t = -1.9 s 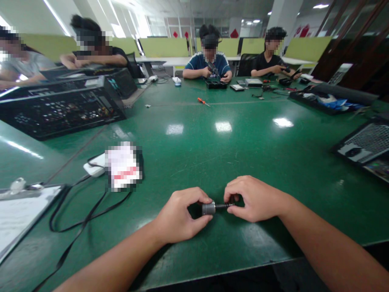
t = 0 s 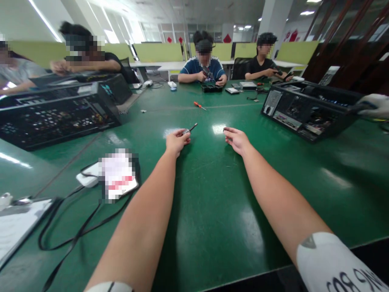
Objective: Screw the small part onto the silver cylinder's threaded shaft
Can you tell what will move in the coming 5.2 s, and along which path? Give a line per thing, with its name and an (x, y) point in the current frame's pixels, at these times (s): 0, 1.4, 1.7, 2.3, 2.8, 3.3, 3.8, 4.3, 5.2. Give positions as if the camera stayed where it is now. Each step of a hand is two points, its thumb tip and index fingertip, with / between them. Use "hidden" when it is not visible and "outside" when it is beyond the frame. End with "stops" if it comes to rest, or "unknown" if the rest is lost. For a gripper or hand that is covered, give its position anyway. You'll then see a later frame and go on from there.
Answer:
silver cylinder with shaft: (187, 132) (195, 135) (199, 135) (200, 142) (212, 210) (212, 213) stops
small black coil spring: (226, 130) (209, 132) (206, 135) (207, 139) (223, 206) (225, 210) stops
left hand: (193, 134)/(189, 130) (198, 139)/(197, 131) (202, 140)/(201, 132) (203, 147)/(199, 141) (211, 220)/(210, 211) (212, 221)/(211, 213) stops
right hand: (220, 131)/(222, 130) (209, 131)/(211, 129) (203, 135)/(206, 134) (216, 135)/(220, 131) (231, 204)/(224, 200) (223, 217)/(222, 214) (224, 218)/(224, 214) (226, 218)/(225, 214) (230, 217)/(229, 213)

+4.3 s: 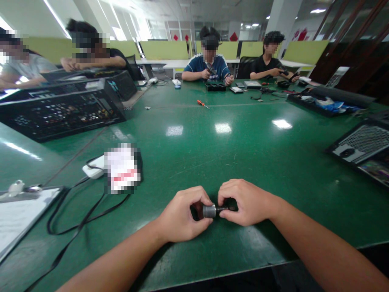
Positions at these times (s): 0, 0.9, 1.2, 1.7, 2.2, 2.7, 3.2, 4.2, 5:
silver cylinder with shaft: (210, 211) (210, 210) (209, 209) (195, 172) (196, 127) (198, 130) (200, 130) (209, 219) (209, 219)
small black coil spring: (224, 208) (225, 208) (227, 206) (232, 172) (224, 129) (212, 127) (209, 129) (219, 216) (224, 215)
left hand: (208, 219)/(209, 210) (207, 217)/(209, 210) (207, 217)/(208, 210) (198, 179)/(195, 170) (198, 132)/(197, 126) (200, 134)/(200, 128) (202, 135)/(203, 129) (211, 228)/(204, 219) (209, 228)/(206, 219)
right hand: (224, 215)/(223, 211) (227, 214)/(226, 210) (230, 212)/(229, 208) (229, 184)/(229, 177) (222, 126)/(223, 124) (213, 129)/(212, 125) (208, 129)/(210, 127) (224, 219)/(220, 206) (224, 223)/(225, 219)

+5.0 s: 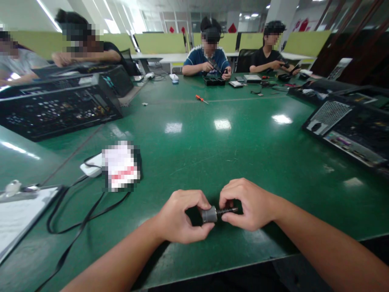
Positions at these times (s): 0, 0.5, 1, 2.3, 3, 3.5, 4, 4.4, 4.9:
silver cylinder with shaft: (210, 215) (209, 213) (207, 211) (206, 211) (205, 210) (195, 190) (194, 124) (199, 127) (202, 128)
small black coil spring: (226, 211) (225, 209) (227, 208) (235, 204) (238, 201) (237, 177) (224, 123) (215, 124) (208, 127)
left hand: (211, 224)/(208, 215) (210, 222)/(206, 214) (209, 220)/(205, 212) (208, 219)/(204, 212) (207, 219)/(203, 211) (198, 196)/(193, 188) (197, 124)/(194, 122) (202, 127)/(200, 123) (205, 128)/(204, 123)
right hand: (225, 218)/(226, 215) (228, 216)/(229, 213) (230, 214)/(231, 211) (237, 210)/(237, 208) (239, 208)/(239, 206) (238, 187)/(235, 179) (223, 123)/(224, 121) (213, 124)/(214, 122) (206, 127)/(208, 124)

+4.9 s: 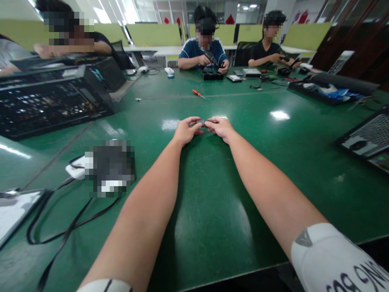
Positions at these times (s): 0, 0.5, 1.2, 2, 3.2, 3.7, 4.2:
silver cylinder with shaft: (199, 124) (201, 133) (219, 202) (219, 206) (216, 205) stops
small black coil spring: (206, 123) (208, 131) (230, 199) (232, 203) (233, 202) (235, 201) (237, 201)
left hand: (203, 125)/(201, 120) (204, 136)/(199, 129) (222, 214)/(213, 203) (224, 218)/(215, 208) (220, 214)/(213, 206) (219, 213)/(211, 207) (217, 213)/(209, 207)
right hand: (204, 123)/(206, 121) (233, 122)/(232, 121) (230, 221)/(226, 202) (231, 212)/(231, 208) (234, 210)/(235, 206) (235, 208)/(236, 205) (238, 208)/(239, 205)

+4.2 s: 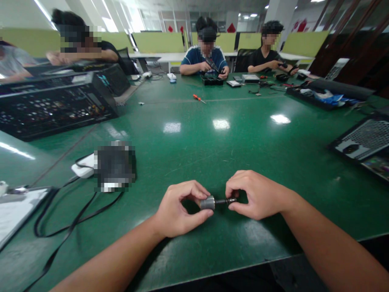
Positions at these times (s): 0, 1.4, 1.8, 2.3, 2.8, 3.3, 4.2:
silver cylinder with shaft: (208, 203) (205, 201) (202, 181) (185, 122) (195, 127) (197, 130) (203, 223)
small black coil spring: (231, 200) (237, 195) (231, 176) (230, 125) (211, 125) (205, 130) (216, 220)
left hand: (211, 211)/(203, 204) (207, 209)/(200, 202) (205, 187)/(198, 179) (188, 121)/(183, 119) (197, 129)/(194, 123) (201, 134)/(198, 126) (203, 236)/(202, 229)
right hand: (232, 207)/(233, 204) (238, 201)/(237, 199) (230, 182)/(227, 177) (227, 119)/(229, 119) (209, 126)/(208, 122) (204, 128)/(207, 128) (223, 219)/(217, 207)

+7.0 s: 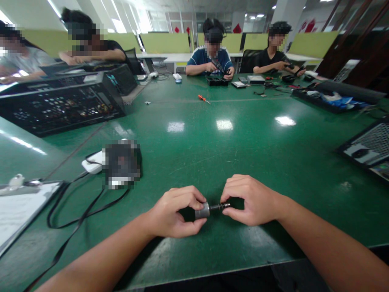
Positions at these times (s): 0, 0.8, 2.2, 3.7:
silver cylinder with shaft: (204, 211) (203, 211) (189, 189) (201, 129)
small black coil spring: (223, 206) (230, 204) (231, 183) (207, 129)
left hand: (204, 220)/(201, 215) (203, 220)/(201, 215) (191, 198)/(186, 190) (205, 134)/(200, 126)
right hand: (225, 212)/(225, 210) (230, 210)/(231, 208) (231, 190)/(227, 185) (204, 125)/(206, 127)

